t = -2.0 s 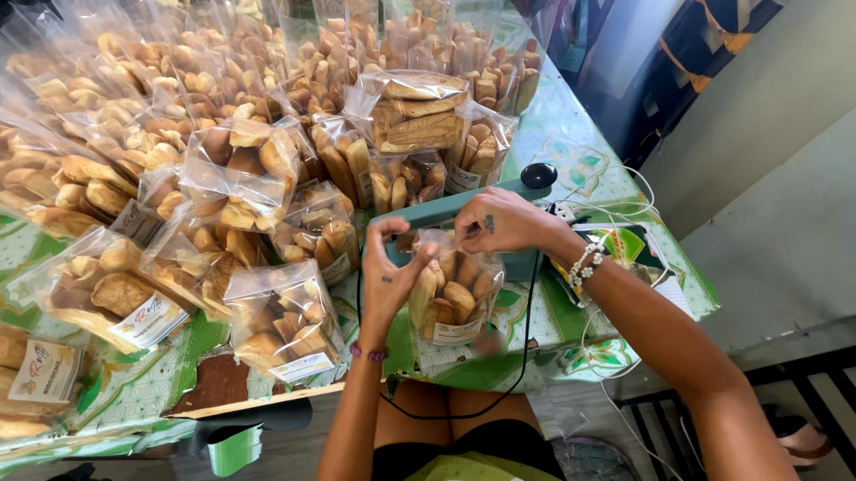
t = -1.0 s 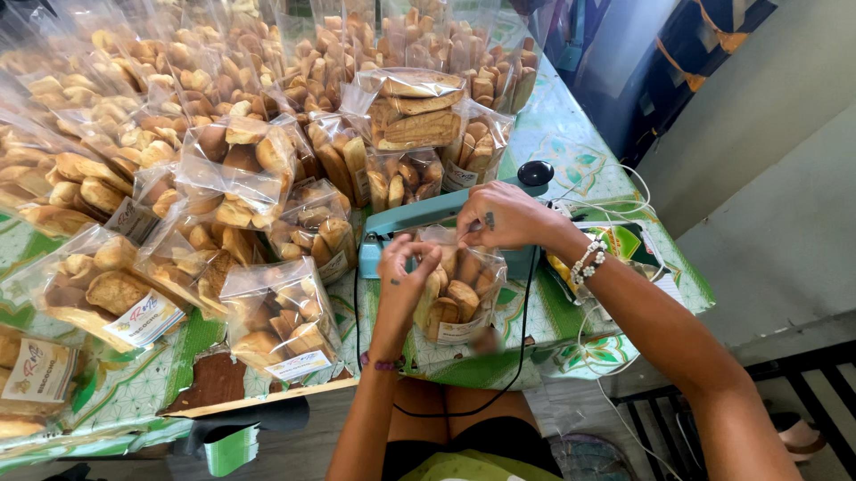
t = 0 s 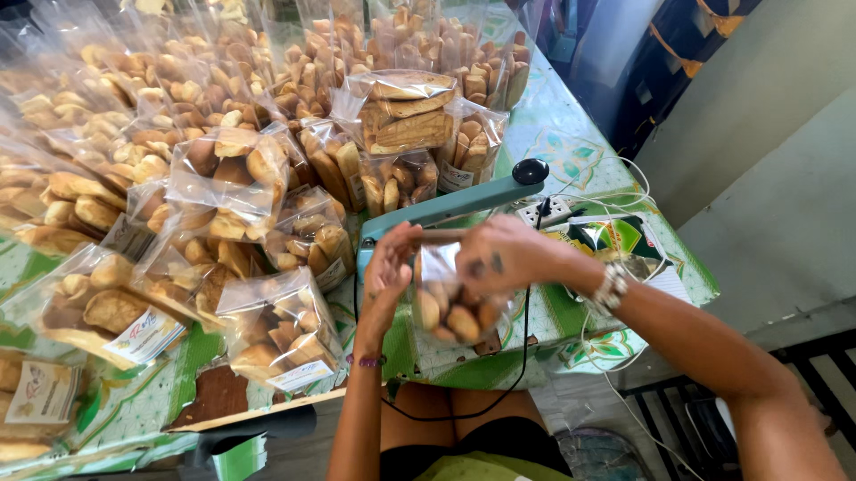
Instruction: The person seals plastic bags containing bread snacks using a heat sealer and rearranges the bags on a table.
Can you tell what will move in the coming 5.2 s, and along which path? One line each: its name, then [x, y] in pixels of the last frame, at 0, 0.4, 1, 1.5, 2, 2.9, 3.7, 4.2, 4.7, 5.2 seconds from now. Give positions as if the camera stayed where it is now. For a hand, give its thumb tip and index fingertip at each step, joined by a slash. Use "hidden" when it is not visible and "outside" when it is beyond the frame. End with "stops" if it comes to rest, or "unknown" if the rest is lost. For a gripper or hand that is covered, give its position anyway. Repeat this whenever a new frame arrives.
clear labeled bag of biscocho sticks: [457, 297] [527, 362] [484, 292] [470, 284] [473, 278] [480, 313] [477, 299] stops
teal heat sealer: [439, 230] [439, 230] [439, 230] [439, 230] [439, 230] [447, 245] [447, 241] stops
left hand: [415, 270]/[409, 223] [467, 324]/[515, 317] [436, 268]/[472, 271] [422, 268]/[458, 272] [424, 273]/[454, 274] [430, 276]/[470, 284] [425, 261]/[466, 266] stops
right hand: [468, 289]/[473, 280] [531, 275]/[530, 271] [479, 224]/[482, 208] [456, 214]/[451, 216] [460, 212]/[460, 217] [468, 224]/[461, 227] [445, 226]/[437, 228] stops

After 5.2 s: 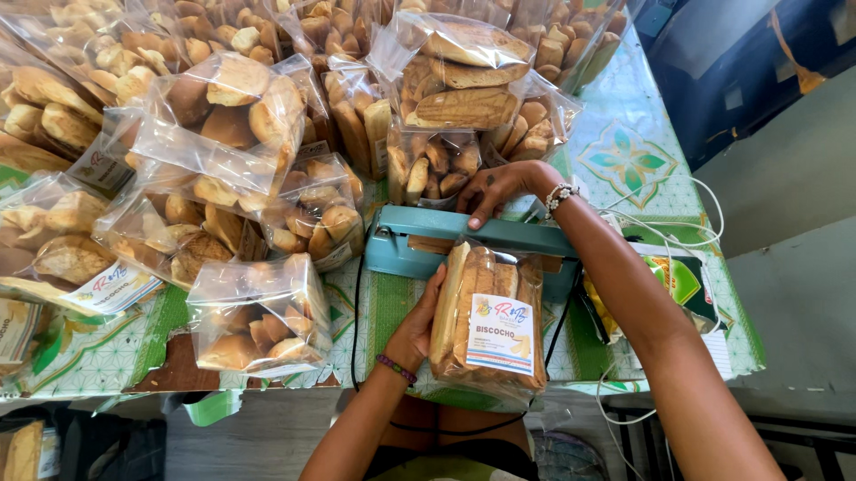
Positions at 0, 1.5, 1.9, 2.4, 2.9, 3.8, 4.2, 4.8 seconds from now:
clear labeled bag of biscocho sticks: [491, 318] [491, 314] [484, 345] [465, 332] [455, 325] [459, 271] outside [326, 13]
teal heat sealer: [471, 243] [471, 241] [494, 245] stops
clear bag of wide toast slices: [225, 134] [225, 134] [225, 134] [225, 134] [225, 134] [225, 134] [173, 129] [118, 107]
clear labeled bag of bread pieces: [261, 318] [261, 318] [261, 318] [261, 318] [261, 318] [261, 318] [261, 318] [281, 326]
left hand: [442, 264]/[481, 275] [434, 268]/[487, 281] [446, 304]/[477, 295] [452, 337]/[453, 270] [447, 308]/[445, 300] [443, 379]/[446, 271] [297, 206]/[175, 45] [82, 153]/outside
right hand: [474, 227]/[464, 222] [474, 227]/[462, 222] [499, 194]/[492, 184] [496, 314]/[494, 301] [479, 304]/[486, 299] [476, 354]/[479, 237] [335, 70]/outside [282, 416]/[223, 315]

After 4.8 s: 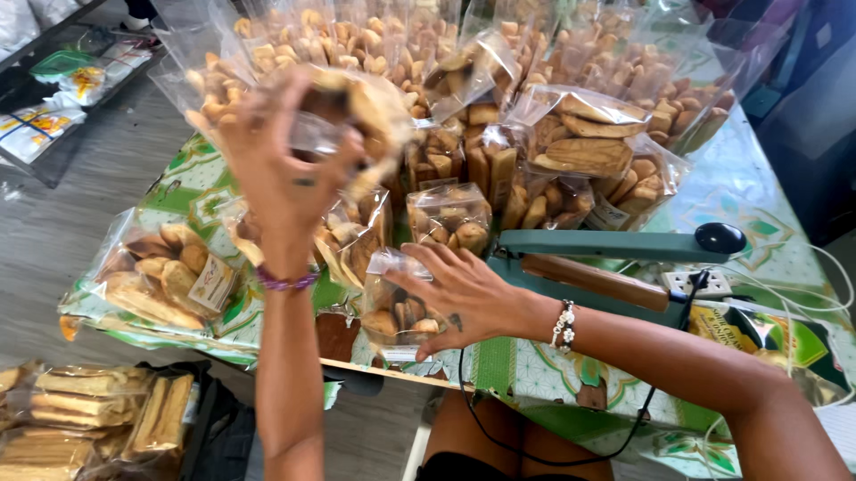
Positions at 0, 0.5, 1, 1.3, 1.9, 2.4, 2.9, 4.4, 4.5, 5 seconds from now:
clear bag of wide toast slices: [334, 127] [166, 169] [184, 207] [131, 202] [106, 200] [124, 186] stops
clear labeled bag of bread pieces: [404, 307] [380, 314] [31, 56] [34, 61] [143, 128] [143, 128] [143, 128] [143, 128] [143, 128] hidden
clear labeled bag of toasted bread: [163, 274] [163, 274] [163, 274] [163, 274] [163, 274] [185, 266] [162, 235] [221, 206] stops
clear labeled bag of biscocho sticks: [275, 132] [275, 132] [275, 132] [275, 132] [275, 132] [275, 132] [275, 132] [253, 116] [261, 119] [298, 24]
white paper sheet: hidden hidden [42, 311] [42, 311] [66, 281] [78, 281] [115, 256] [121, 277] stops
left hand: [352, 139]/[296, 83] [155, 135]/[103, 118] [160, 172]/[109, 150] [91, 174]/[42, 184] [109, 281]/[106, 267] [144, 269]/[139, 244] [136, 285]/[129, 277] [212, 77]/[184, 62] [243, 103]/[231, 106] outside
right hand: [420, 358]/[392, 269] [392, 325]/[331, 255] [84, 105]/outside [61, 100]/outside [96, 213]/[69, 179] [141, 189]/[105, 180] [208, 245]/[131, 218] [302, 119]/[300, 95] [310, 119]/[307, 99] [353, 66]/outside

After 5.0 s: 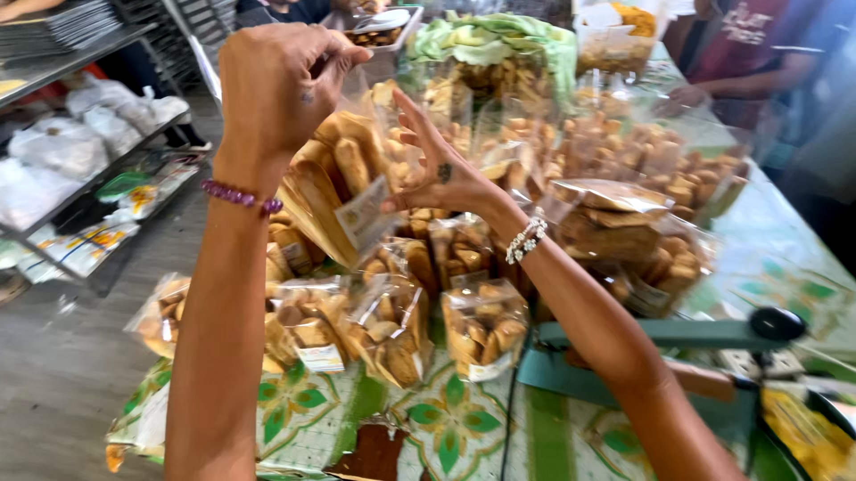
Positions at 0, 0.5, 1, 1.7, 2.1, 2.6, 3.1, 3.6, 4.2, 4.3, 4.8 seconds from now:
clear labeled bag of biscocho sticks: [341, 187] [633, 400] [609, 419] [623, 413] [612, 401] [627, 399] [631, 405] [632, 402] [622, 410] stops
left hand: [350, 56]/[349, 62] [576, 465]/[505, 340] [554, 437]/[563, 384] [569, 355]/[572, 352] [566, 352]/[568, 343] [571, 366]/[581, 341] [596, 376]/[603, 364] [600, 380]/[602, 387] [588, 367]/[594, 364] [586, 360]/[596, 360] [587, 356]/[587, 345]
right hand: [388, 211]/[398, 97] [622, 432]/[682, 329] [727, 424]/[664, 370] [653, 364]/[647, 359] [646, 355]/[643, 344] [688, 373]/[666, 353] [667, 381]/[651, 351] [666, 387]/[644, 369] [643, 372]/[629, 359] [644, 368]/[631, 359] [653, 361]/[652, 357]

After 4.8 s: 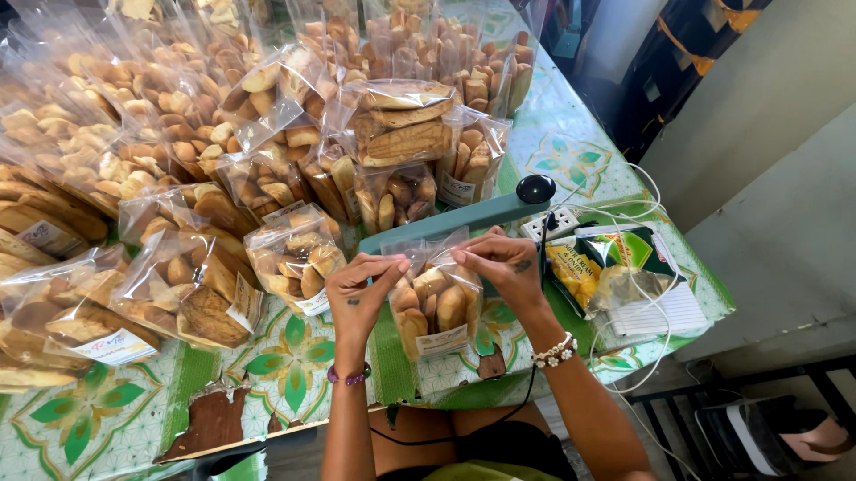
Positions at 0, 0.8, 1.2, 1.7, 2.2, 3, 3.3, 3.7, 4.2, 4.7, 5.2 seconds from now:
clear labeled bag of biscocho sticks: [435, 305] [426, 307] [428, 315] [430, 310] [429, 317] [458, 352] [523, 381] [530, 328] [471, 292] [444, 263] [464, 281]
left hand: [401, 267]/[399, 256] [403, 276]/[372, 231] [424, 288]/[419, 279] [415, 284]/[400, 246] [411, 289]/[392, 252] [377, 300]/[424, 272] [464, 351]/[510, 343] [480, 311]/[524, 309] [439, 268]/[475, 261] [416, 243]/[449, 238] [395, 243]/[425, 238]
right hand: [459, 256]/[460, 253] [455, 274]/[465, 224] [443, 283]/[440, 214] [441, 281]/[408, 247] [430, 287]/[425, 275] [460, 306]/[458, 292] [530, 301]/[530, 294] [525, 257]/[522, 256] [474, 242]/[469, 240] [461, 251]/[460, 254] [465, 254]/[476, 240]

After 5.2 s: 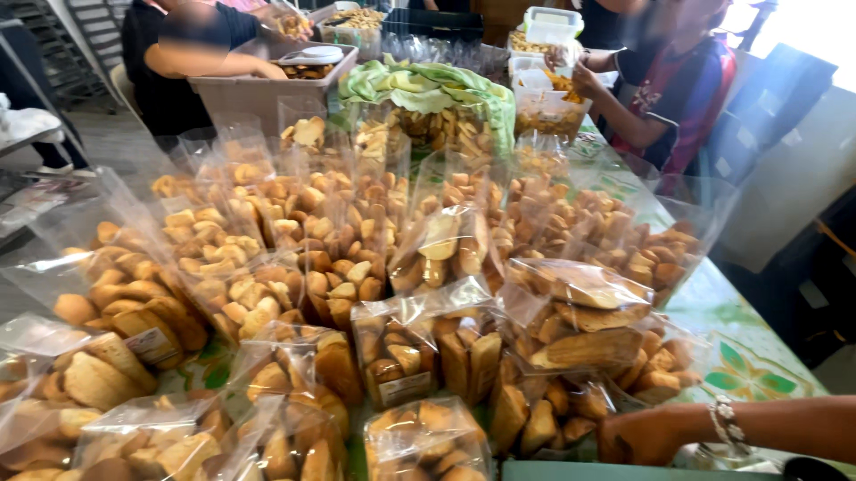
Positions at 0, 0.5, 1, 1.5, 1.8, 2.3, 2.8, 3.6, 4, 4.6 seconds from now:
teal heat sealer: [629, 473] outside outside outside outside outside outside outside outside outside
left hand: [531, 442]/[569, 442] outside outside outside outside outside outside outside outside outside
right hand: outside/[640, 464] [599, 440]/[603, 434] [627, 457]/[609, 464] [627, 460]/[616, 465] [624, 463]/[608, 462] outside/[604, 441] outside/[603, 451] outside/[598, 446] outside/[592, 440] outside/[602, 457]

